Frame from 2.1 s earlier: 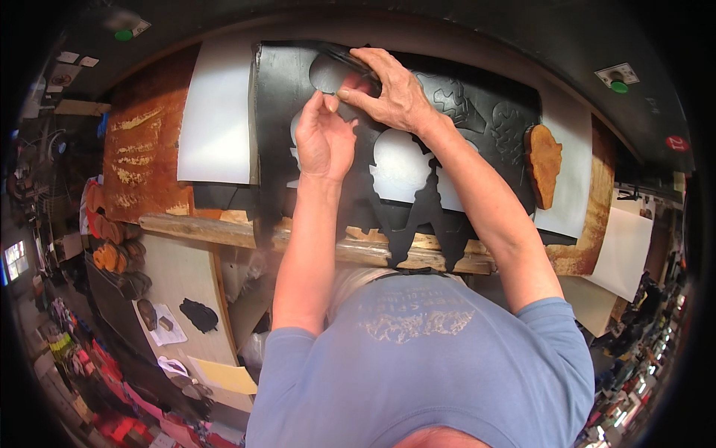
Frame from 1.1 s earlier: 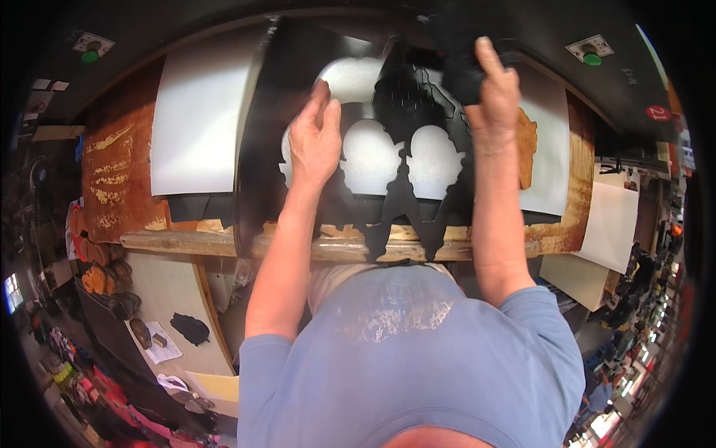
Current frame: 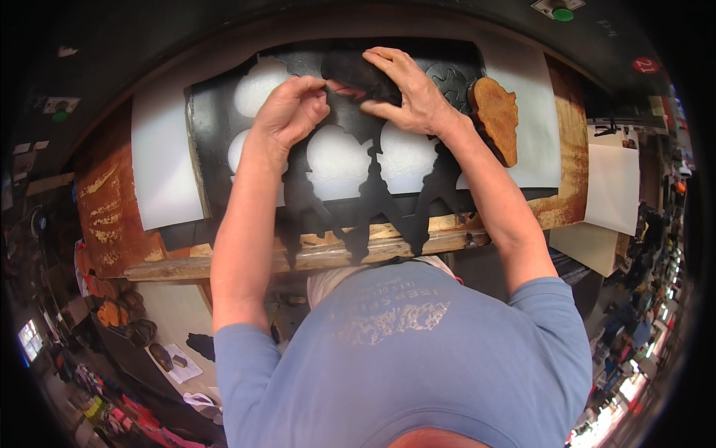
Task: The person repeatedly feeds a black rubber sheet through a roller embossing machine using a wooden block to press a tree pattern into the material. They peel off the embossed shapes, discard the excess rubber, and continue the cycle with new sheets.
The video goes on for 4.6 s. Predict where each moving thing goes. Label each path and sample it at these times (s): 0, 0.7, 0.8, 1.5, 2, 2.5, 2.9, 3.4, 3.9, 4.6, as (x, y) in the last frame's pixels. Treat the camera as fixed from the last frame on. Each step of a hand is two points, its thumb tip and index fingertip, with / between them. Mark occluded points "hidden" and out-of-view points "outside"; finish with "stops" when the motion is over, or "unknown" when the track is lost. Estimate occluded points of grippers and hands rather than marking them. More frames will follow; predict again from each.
wooden die block: (496, 118) (496, 118) (496, 118) (496, 118) (499, 112) (542, 136) stops
stack of embossed black rubber cut-outs: (358, 73) (450, 55) (464, 49) (384, 132) (401, 126) (441, 114) (474, 108) (449, 93) (457, 94) (474, 81)
left hand: (319, 76)/(334, 75) (317, 120)/(314, 100) (317, 121)/(316, 101) (386, 128)/(390, 117) (401, 129)/(398, 111) (453, 107)/(465, 117) (402, 126)/(409, 134) (409, 121)/(417, 122) (416, 108)/(430, 112) (429, 127)/(437, 131)
right hand: (374, 92)/(367, 56) (449, 34)/(444, 33) (472, 37)/(466, 30) (415, 176)/(425, 123) (485, 131)/(505, 96) (454, 161)/(455, 105) (497, 126)/(503, 83) (450, 120)/(471, 87) (447, 116)/(473, 85) (482, 102)/(483, 95)

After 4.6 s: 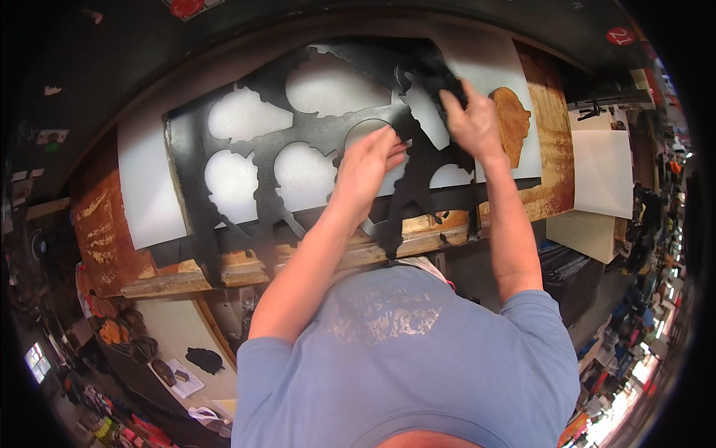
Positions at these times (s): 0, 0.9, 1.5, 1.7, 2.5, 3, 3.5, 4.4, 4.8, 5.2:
black rubber sheet with cut-out holes: (327, 132) (327, 132) (327, 132) (327, 132) (327, 132) (327, 132) (327, 132) (327, 132) (327, 132) (294, 151)
stack of embossed black rubber cut-outs: (436, 78) (506, 74) (315, 144) (324, 162) (298, 201) (209, 336) (201, 366) stops
left hand: (388, 129)/(399, 133) (373, 117)/(374, 105) (302, 166)/(281, 126) (327, 183)/(316, 151) (298, 213)/(288, 193) (221, 332)/(218, 322) (213, 362)/(211, 355) (222, 367)/(226, 357) (200, 261)/(184, 244) (215, 243)/(212, 229)
right hand: (445, 99)/(448, 92) (507, 91)/(508, 77) (370, 173)/(348, 92) (352, 171)/(335, 122) (339, 191)/(326, 160) (340, 89)/(339, 73) (352, 71)/(356, 54) (356, 80)/(360, 66) (334, 108)/(335, 96) (443, 125)/(458, 111)

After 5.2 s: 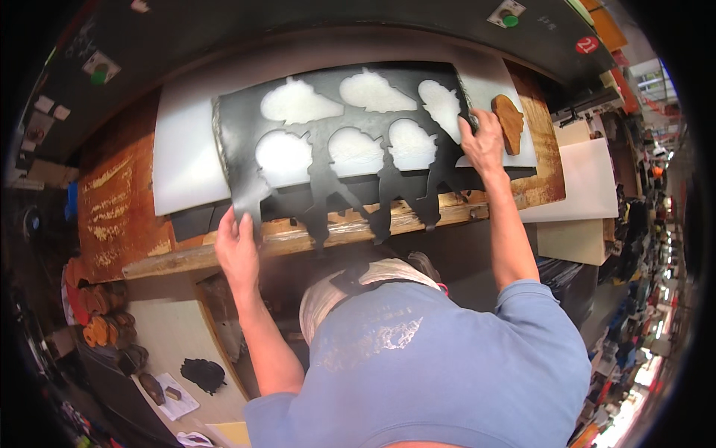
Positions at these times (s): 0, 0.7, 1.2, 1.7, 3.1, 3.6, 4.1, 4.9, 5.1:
black rubber sheet with cut-out holes: (352, 121) (352, 170) (374, 227) (460, 279) (426, 388) (437, 358) stops
left hand: (246, 218)/(239, 208) (214, 192)/(220, 192) (281, 182)/(289, 181) (474, 253)/(471, 241) (486, 372)/(479, 368) (482, 303)/(476, 303) (546, 314)/(542, 314) (557, 294)/(551, 294) (560, 301)/(555, 302)
right hand: (458, 121)/(468, 111) (488, 195)/(482, 192) (468, 292)/(464, 288) (501, 381)/(499, 376) outside (416, 388)/(410, 388) (506, 364)/(502, 364) (549, 341)/(547, 348) (551, 342)/(547, 349)

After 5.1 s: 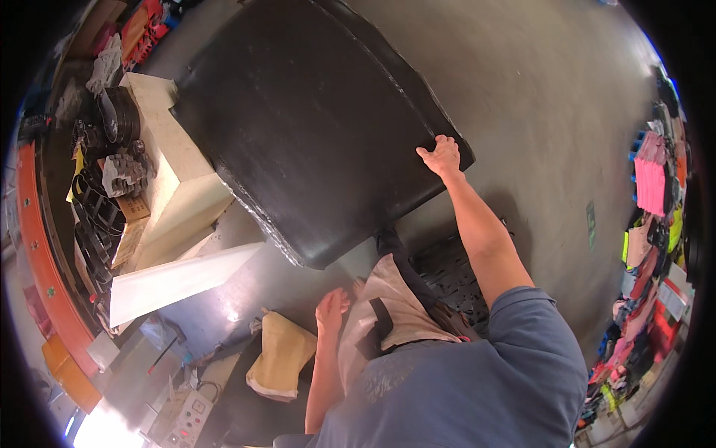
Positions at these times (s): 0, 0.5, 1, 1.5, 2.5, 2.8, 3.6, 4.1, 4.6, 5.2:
whole glossy black rubber sheet: (311, 125) (271, 130) (333, 158) (338, 160) (390, 326) (374, 324) (314, 445) outside outside outside
left hand: (335, 292)/(341, 289) (291, 243)/(287, 242) (301, 239)/(286, 245) (297, 227)/(295, 236) (344, 361)/(339, 345) (344, 379)/(335, 367) outside outside outside outside
right hand: (419, 149)/(437, 142) (354, 199)/(371, 205) (445, 199)/(444, 211) (431, 151)/(431, 151) (453, 320)/(456, 309) (438, 330)/(440, 320) outside outside outside outside

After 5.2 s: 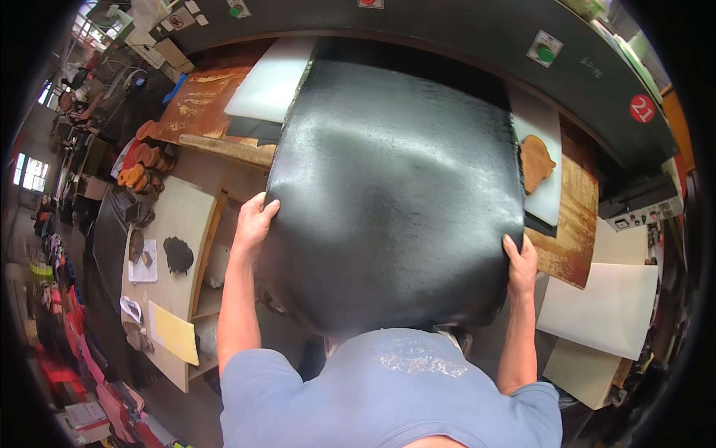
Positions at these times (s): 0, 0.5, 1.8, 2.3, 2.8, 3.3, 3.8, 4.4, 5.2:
wooden die block: (535, 162) (535, 162) (535, 153) (544, 160) (321, 63) (297, 82) (290, 81) (280, 81) hidden
whole glossy black rubber sheet: (397, 190) (376, 129) (358, 104) (354, 103) (347, 95) stops
worn wooden sliding press board: (246, 151) (246, 151) (246, 151) (246, 151) (246, 151) (246, 151) (246, 151) (305, 151) (317, 149)
left hand: (277, 199)/(280, 192) (293, 57)/(292, 58) (286, 82)/(281, 71) (267, 76)/(269, 71) (268, 81)/(271, 73) (266, 77)/(269, 73) (265, 77)/(271, 73) (264, 136)/(262, 138) (270, 124)/(266, 130)
right hand: (507, 230)/(506, 222) (482, 111)/(486, 119) (523, 165)/(549, 155) (532, 159)/(559, 161) (326, 97)/(297, 88) (287, 111)/(307, 74) (281, 109)/(288, 74) (395, 62)/(398, 64) (442, 154)/(442, 168)

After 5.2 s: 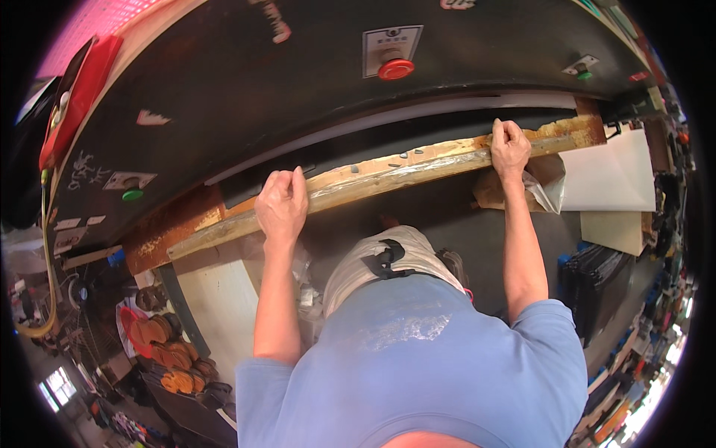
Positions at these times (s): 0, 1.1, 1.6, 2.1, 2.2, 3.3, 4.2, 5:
wooden die block: hidden (274, 177) (336, 157) (331, 161) (332, 161) hidden (296, 193) (366, 164)
worn wooden sliding press board: (386, 174) (352, 263) (352, 263) (352, 263) (376, 253) (392, 228) (336, 275) (336, 275)
left hand: (297, 172)/(294, 183) (258, 204)/(247, 184) (277, 210)/(262, 194) (302, 245)/(297, 234) (324, 255)/(323, 249) (310, 236)/(304, 248) (263, 213)/(258, 199) (286, 240)/(285, 227)
right hand: (495, 121)/(497, 133) (275, 208)/(265, 161) (340, 195)/(331, 144) (339, 202)/(331, 146) (361, 167)/(366, 126) (476, 173)/(478, 182) (295, 223)/(288, 181) (370, 195)/(364, 156)

